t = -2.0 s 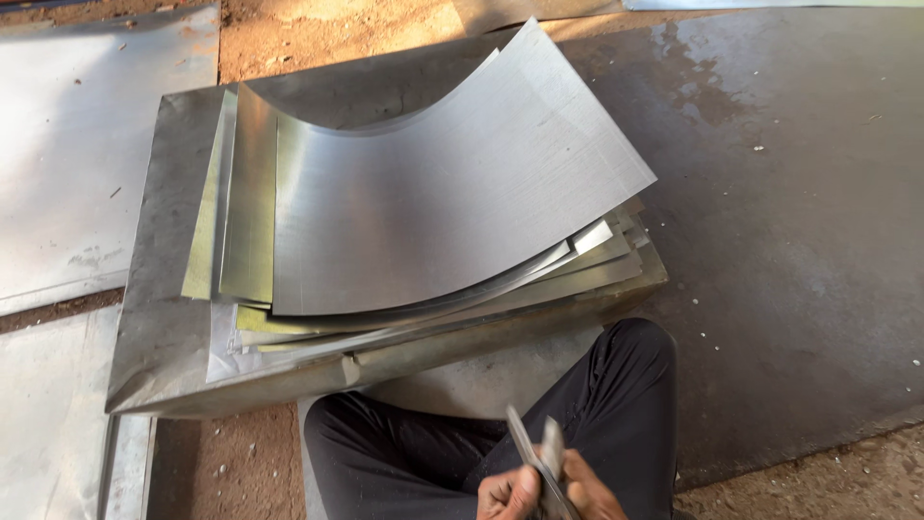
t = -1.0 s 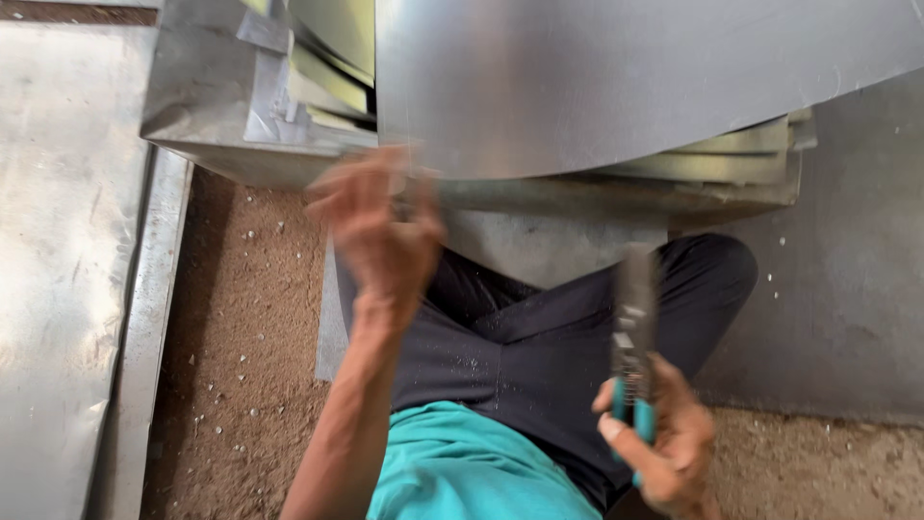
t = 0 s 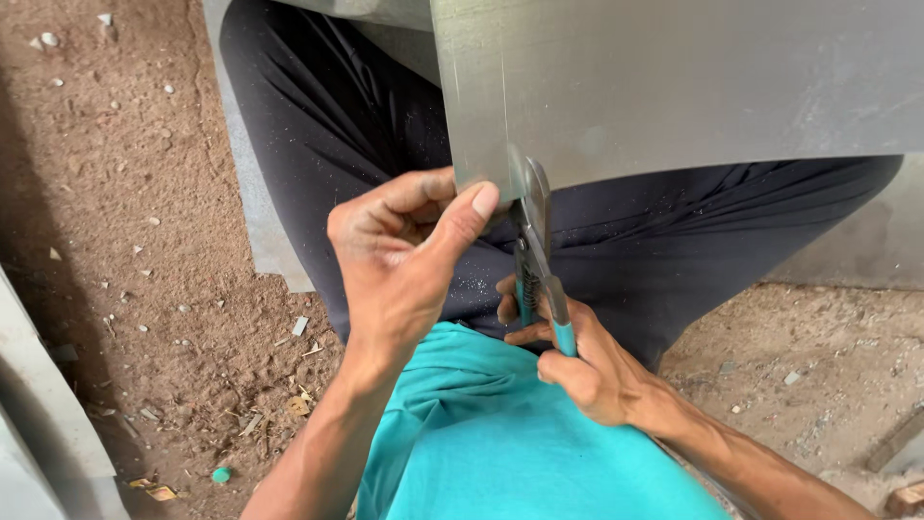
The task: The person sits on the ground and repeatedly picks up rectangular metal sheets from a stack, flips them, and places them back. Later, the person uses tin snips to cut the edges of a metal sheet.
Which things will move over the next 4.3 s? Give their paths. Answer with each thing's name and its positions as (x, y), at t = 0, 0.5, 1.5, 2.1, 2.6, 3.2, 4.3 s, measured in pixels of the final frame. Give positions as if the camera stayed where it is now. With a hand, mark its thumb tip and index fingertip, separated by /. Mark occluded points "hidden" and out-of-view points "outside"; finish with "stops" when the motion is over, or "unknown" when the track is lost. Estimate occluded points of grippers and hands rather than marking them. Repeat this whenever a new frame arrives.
tin snips with teal handles: (540, 263) (538, 270) (691, 353) (704, 377) (716, 371) (716, 366) (680, 333)
curved rectangular metal sheet: (664, 84) (647, 98) (608, 113) (693, 137) (686, 139) (704, 137) (890, 111)
left hand: (485, 197)/(481, 180) (481, 208)/(477, 199) (666, 236)/(644, 248) (807, 323)/(787, 311) (798, 318)/(780, 305) (816, 321)/(796, 308) (774, 204)/(770, 227)
right hand: (550, 370)/(505, 292) (551, 366)/(522, 325) (654, 426)/(641, 353) (649, 441)/(658, 368) (670, 430)/(672, 378) (674, 420)/(666, 402) (646, 391)/(633, 380)

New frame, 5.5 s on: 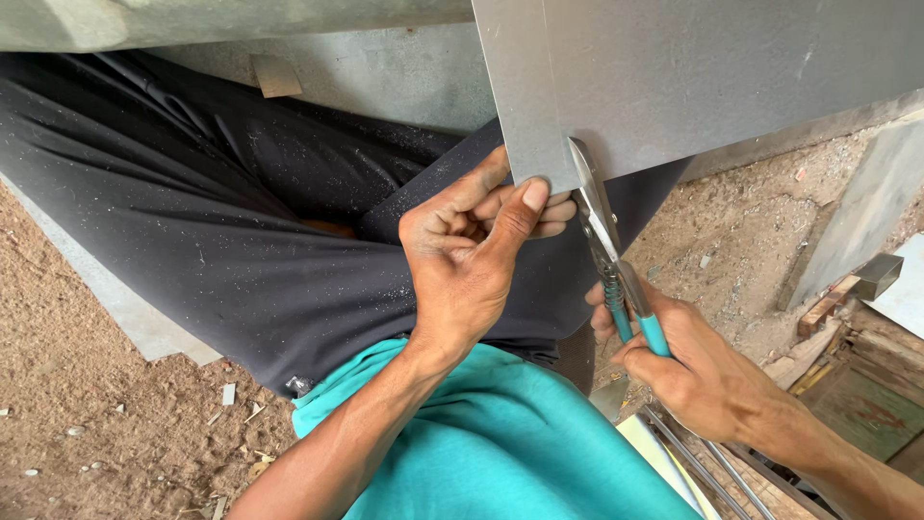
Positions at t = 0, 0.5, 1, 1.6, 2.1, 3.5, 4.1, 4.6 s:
tin snips with teal handles: (612, 257) (612, 250) (631, 248) (706, 307) (731, 266) (564, 288) (545, 226) (515, 236)
curved rectangular metal sheet: (679, 72) (676, 73) (686, 88) (749, 40) (719, 57) outside outside outside
left hand: (533, 192)/(524, 140) (536, 197)/(530, 148) (537, 83)/(531, 132) (801, 213)/(796, 197) (799, 211)/(798, 191) (839, 154)/(798, 140) (630, 72)/(578, 35) (305, 111)/(340, 123)
right hand: (621, 353)/(595, 302) (631, 338)/(624, 332) (665, 334)/(644, 314) (633, 338)/(651, 281) (661, 324)/(674, 272) (552, 294)/(545, 287) (538, 277)/(528, 271) (526, 310)/(502, 289)

